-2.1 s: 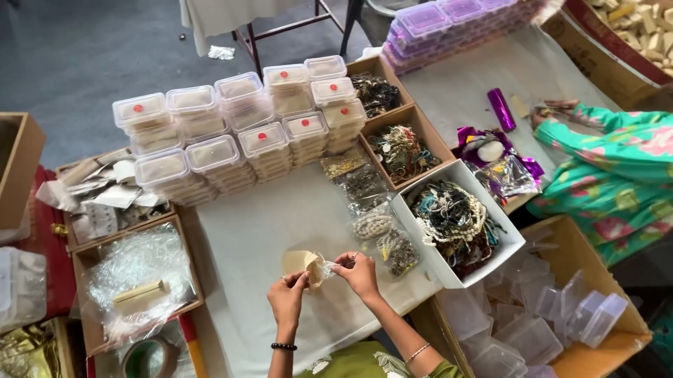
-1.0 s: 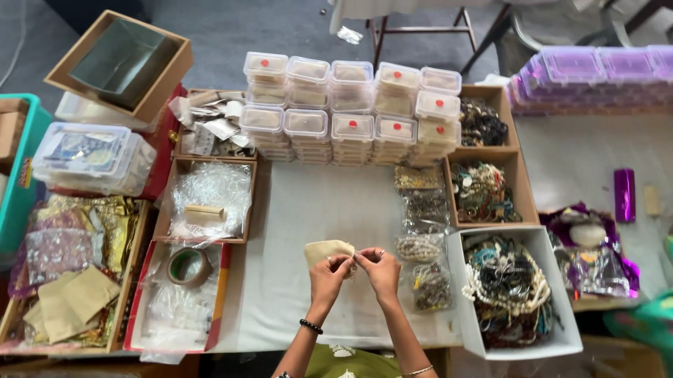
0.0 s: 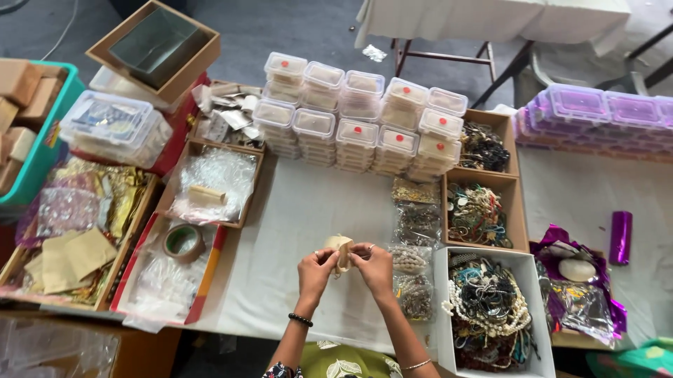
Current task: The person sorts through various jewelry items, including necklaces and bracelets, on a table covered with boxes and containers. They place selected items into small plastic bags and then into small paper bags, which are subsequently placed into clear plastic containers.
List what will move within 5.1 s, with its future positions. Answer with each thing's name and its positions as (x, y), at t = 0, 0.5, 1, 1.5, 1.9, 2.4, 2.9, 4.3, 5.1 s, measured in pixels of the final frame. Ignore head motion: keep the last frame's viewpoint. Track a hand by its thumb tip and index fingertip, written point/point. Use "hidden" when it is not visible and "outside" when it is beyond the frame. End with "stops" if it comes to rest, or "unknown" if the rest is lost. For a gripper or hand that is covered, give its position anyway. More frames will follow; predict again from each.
small tan paper bag: (339, 252) (394, 234) (314, 252) (328, 253) (326, 253) (324, 244) (325, 246) (327, 259) (330, 254)
left hand: (338, 252)/(338, 252) (292, 236)/(304, 239) (311, 251)/(318, 251) (305, 276)/(305, 267) (295, 269)/(298, 266) (319, 264)/(319, 256) (314, 267)/(318, 258) (317, 264)/(318, 261) (319, 249)/(311, 246)
right hand: (349, 255)/(352, 249) (364, 244)/(362, 232) (333, 261)/(336, 254) (354, 284)/(356, 272) (355, 270)/(354, 269) (327, 265)/(326, 255) (329, 266)/(325, 258) (335, 265)/(332, 260) (337, 254)/(345, 242)

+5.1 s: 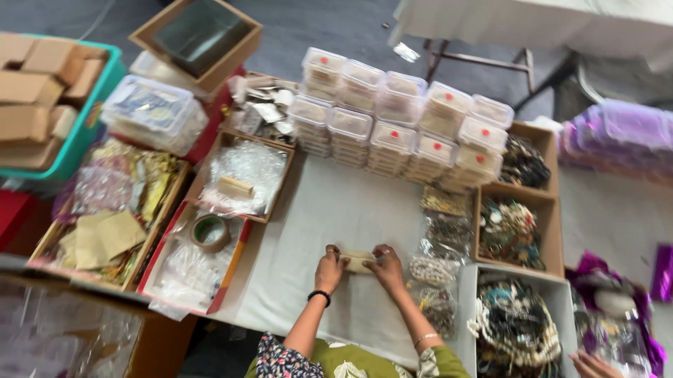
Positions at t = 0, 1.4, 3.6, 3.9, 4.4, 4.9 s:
small tan paper bag: (357, 261) (354, 238) (335, 261) (345, 240) (358, 273) (357, 276)
clear plastic container with red dot: hidden hidden hidden (303, 257) (335, 272) (359, 285)
left hand: (346, 255)/(338, 251) (96, 345)/(88, 349) unknown
right hand: (364, 262)/(373, 250) (357, 240)/(361, 240) (343, 267)/(338, 261) (354, 247)/(346, 233) (373, 267)/(373, 258) (372, 271)/(376, 263)

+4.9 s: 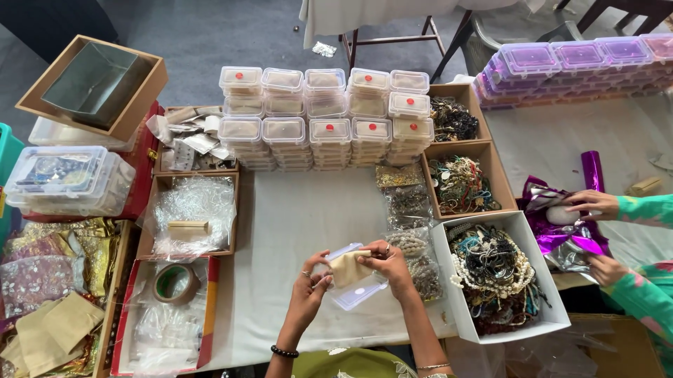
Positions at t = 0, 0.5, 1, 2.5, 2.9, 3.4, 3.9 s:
clear plastic container with red dot: (352, 277) (346, 282) (350, 281) (344, 271) (349, 263) (414, 126) (414, 123)
left hand: (331, 276)/(331, 262) (329, 266)/(325, 255) (325, 264)/(326, 255) (324, 264)/(322, 254) (323, 267)/(319, 262) (309, 302)/(301, 295) (311, 303)/(304, 295)
right hand: (360, 260)/(361, 251) (350, 266)/(354, 246) (353, 258)/(350, 251) (350, 272)/(351, 249) (358, 262)/(365, 248) (405, 129)/(410, 132) (386, 195)/(386, 190)

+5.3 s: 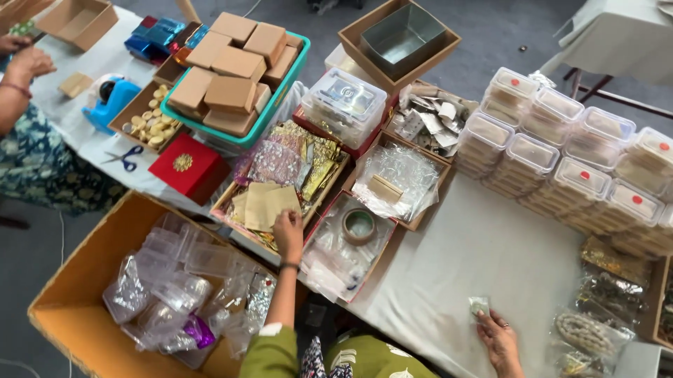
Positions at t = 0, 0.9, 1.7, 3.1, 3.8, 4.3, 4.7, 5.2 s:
small plastic packet with greenish jewelry: (480, 308) (459, 309) (513, 355) hidden hidden hidden hidden hidden
small tan paper bag: (282, 205) (431, 266) (541, 315) (553, 319) (509, 305) (516, 299) (512, 293) (507, 286)
left hand: (299, 216)/(294, 218) (429, 284)/(423, 277) (512, 312)/(509, 308) (493, 316)/(507, 311) (457, 303)/(457, 300) (475, 312)/(476, 311) (483, 322)/(482, 320) (482, 300)/(488, 296)
right hand: (484, 316)/(487, 309) (461, 314)/(460, 284) (521, 359)/(519, 327) (549, 335)/(550, 333) (513, 324)/(515, 318) (510, 325)/(509, 321) (501, 324)/(494, 312) (500, 306)/(498, 297)

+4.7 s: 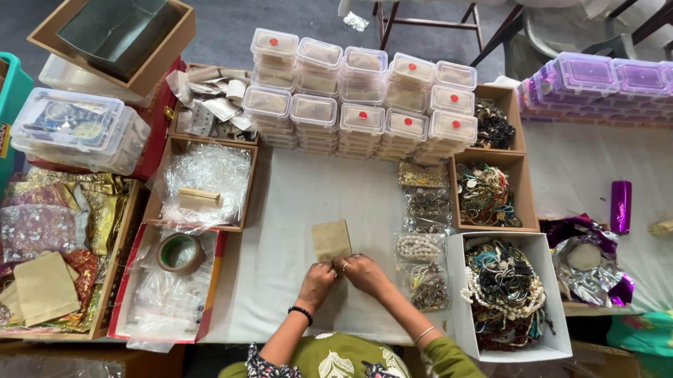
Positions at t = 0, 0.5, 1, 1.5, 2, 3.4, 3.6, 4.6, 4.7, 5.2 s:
small tan paper bag: (331, 243) (328, 237) (328, 236) (333, 237) (327, 236) (340, 223) (338, 227) (316, 260) (324, 259) (328, 269)
clear plastic container: hidden hidden hidden hidden hidden hidden hidden (313, 272) (322, 274) (330, 281)
left hand: (333, 273)/(332, 272) (327, 254)/(331, 248) (322, 262)/(323, 255) (322, 238)/(321, 233) (314, 236)/(302, 230) outside outside (289, 263)/(286, 250) (301, 265)/(298, 253) (302, 288)/(320, 266)
right hand: (347, 268)/(337, 260) (343, 251)/(340, 244) (346, 258)/(342, 253) (343, 233)/(341, 231) (333, 246)/(330, 233) (343, 223)/(343, 226) (341, 229)/(345, 232) (327, 257)/(334, 249) (335, 256)/(342, 250) (335, 266)/(347, 257)

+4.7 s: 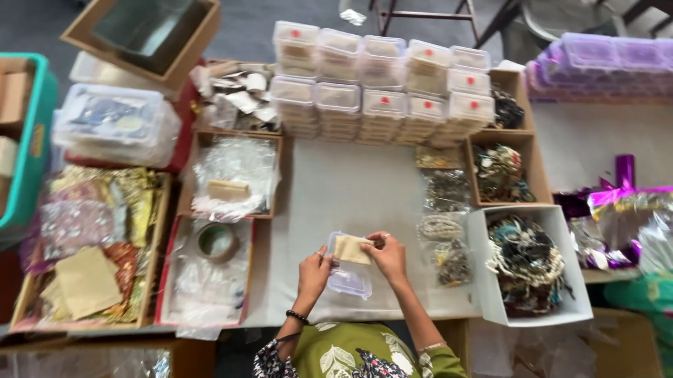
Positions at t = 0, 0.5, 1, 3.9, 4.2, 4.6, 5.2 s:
small tan paper bag: (352, 249) (356, 258) (361, 259) hidden hidden hidden hidden
clear plastic container: (348, 265) (368, 270) (371, 256) (452, 80) stops
tangled bunch of necklaces: (500, 168) (500, 168) (500, 168) (671, 102) outside (391, 219) (377, 227)
white and olive beaded strand: hidden hidden hidden hidden hidden (614, 86) (555, 127)
left hand: (331, 255)/(326, 244) (332, 278)/(348, 256) (352, 268)/(345, 241) unknown
right hand: (363, 245)/(369, 239) (362, 255)/(373, 246) (376, 275)/(379, 247) outside outside outside (596, 88)/(592, 70)

